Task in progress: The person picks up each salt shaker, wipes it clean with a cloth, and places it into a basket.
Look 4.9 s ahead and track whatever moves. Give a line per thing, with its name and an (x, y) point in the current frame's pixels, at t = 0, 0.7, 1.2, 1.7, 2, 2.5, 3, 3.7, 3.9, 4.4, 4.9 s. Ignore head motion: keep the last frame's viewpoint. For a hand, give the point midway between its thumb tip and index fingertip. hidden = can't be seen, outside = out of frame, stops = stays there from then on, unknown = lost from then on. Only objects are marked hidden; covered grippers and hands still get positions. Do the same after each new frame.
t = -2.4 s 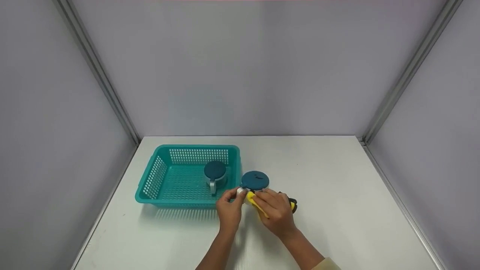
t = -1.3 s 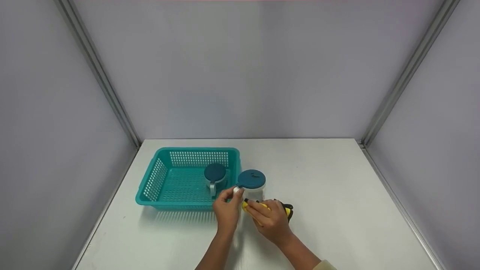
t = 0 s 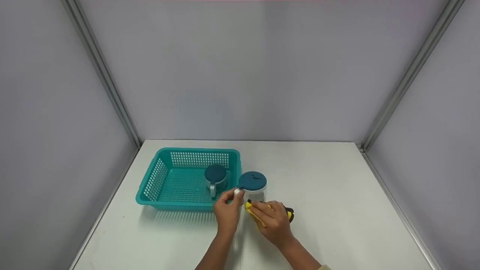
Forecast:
clear salt shaker with teal lid: (253, 188) (251, 190) (254, 193) (259, 197) (259, 198) (260, 199) (262, 200) (258, 199) (256, 197) (253, 194) (254, 194)
yellow cloth with black trim: (266, 212) (272, 206) (277, 201) (281, 197) (282, 203) (282, 206) (283, 206) (278, 207) (276, 205) (270, 211) (272, 209)
left hand: (240, 189) (238, 191) (241, 193) (246, 196) (246, 196) (246, 195) (249, 196) (244, 195) (241, 193) stops
right hand: (249, 210) (264, 198) (273, 191) (277, 188) (280, 186) (286, 188) (286, 190) (277, 197) (274, 200) (265, 206) (267, 205)

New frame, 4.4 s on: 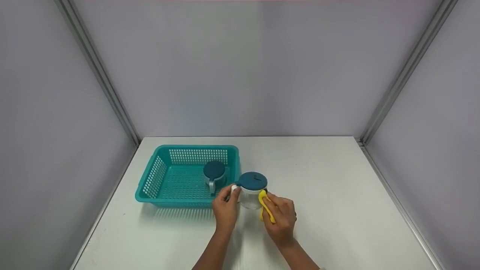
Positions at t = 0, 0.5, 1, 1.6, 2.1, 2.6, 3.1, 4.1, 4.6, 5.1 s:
yellow cloth with black trim: (269, 206) (270, 204) (277, 201) (279, 196) (280, 193) (281, 199) (288, 204) (285, 202) (281, 198) (281, 200)
right hand: (264, 202) (265, 200) (272, 196) (273, 190) (272, 186) (268, 190) stops

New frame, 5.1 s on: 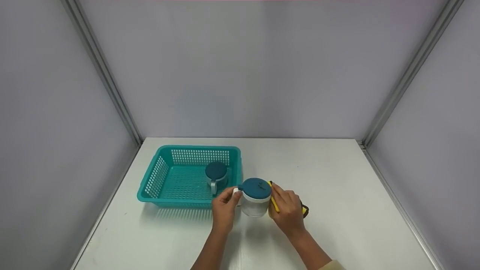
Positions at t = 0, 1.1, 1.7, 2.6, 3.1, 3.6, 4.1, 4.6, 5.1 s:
clear salt shaker with teal lid: (255, 197) (256, 197) (258, 204) (259, 199) (264, 199) (267, 198) (268, 200) (268, 199) (264, 198)
yellow cloth with black trim: (282, 202) (278, 193) (274, 194) (284, 196) (285, 199) (289, 196) (290, 196) (289, 195) (284, 193)
left hand: (239, 190) (241, 192) (250, 197) (244, 192) (249, 195) (252, 195) (254, 201) (254, 200) (251, 197)
right hand: (269, 193) (272, 187) (256, 192) (282, 178) (293, 184) (297, 182) (297, 182) (293, 182) (281, 190)

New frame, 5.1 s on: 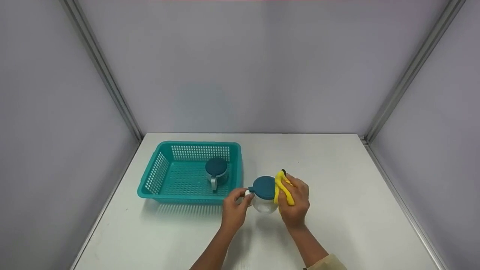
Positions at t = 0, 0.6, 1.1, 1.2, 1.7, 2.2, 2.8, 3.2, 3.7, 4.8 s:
yellow cloth with black trim: (284, 189) (276, 194) (274, 188) (275, 187) (276, 179) (281, 176) (275, 184) (271, 183) (270, 182) (271, 186)
right hand: (281, 186) (262, 192) (251, 187) (252, 186) (255, 177) (263, 173) (255, 182) (249, 182) (248, 181) (251, 184)

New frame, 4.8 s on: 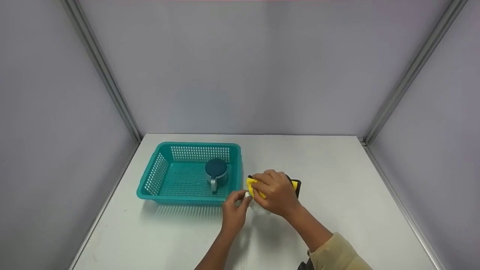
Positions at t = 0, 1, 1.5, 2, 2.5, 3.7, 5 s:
clear salt shaker with teal lid: (260, 204) (259, 193) (260, 190) (258, 190) (259, 189) (260, 187) (257, 184)
yellow cloth with black trim: (271, 187) (278, 189) (285, 182) (276, 186) (274, 195) (276, 197) (265, 208)
left hand: (249, 194) (245, 192) (242, 190) (244, 190) (247, 190) (245, 188) (242, 187)
right hand: (251, 186) (271, 186) (283, 177) (272, 182) (263, 191) (258, 201) (251, 205)

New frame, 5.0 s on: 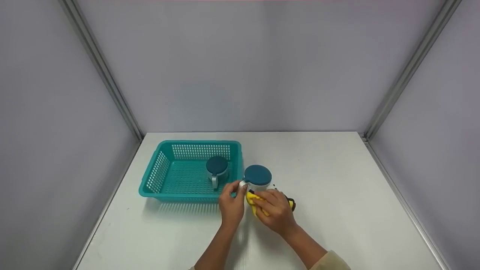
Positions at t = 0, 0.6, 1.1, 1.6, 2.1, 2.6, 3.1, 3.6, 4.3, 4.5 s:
yellow cloth with black trim: (265, 204) (266, 198) (262, 199) (269, 200) (276, 193) (278, 191) (263, 204) (268, 202) (278, 194) (281, 193)
right hand: (252, 201) (258, 193) (249, 200) (257, 198) (271, 188) (275, 187) (254, 202) (259, 199) (274, 189) (277, 188)

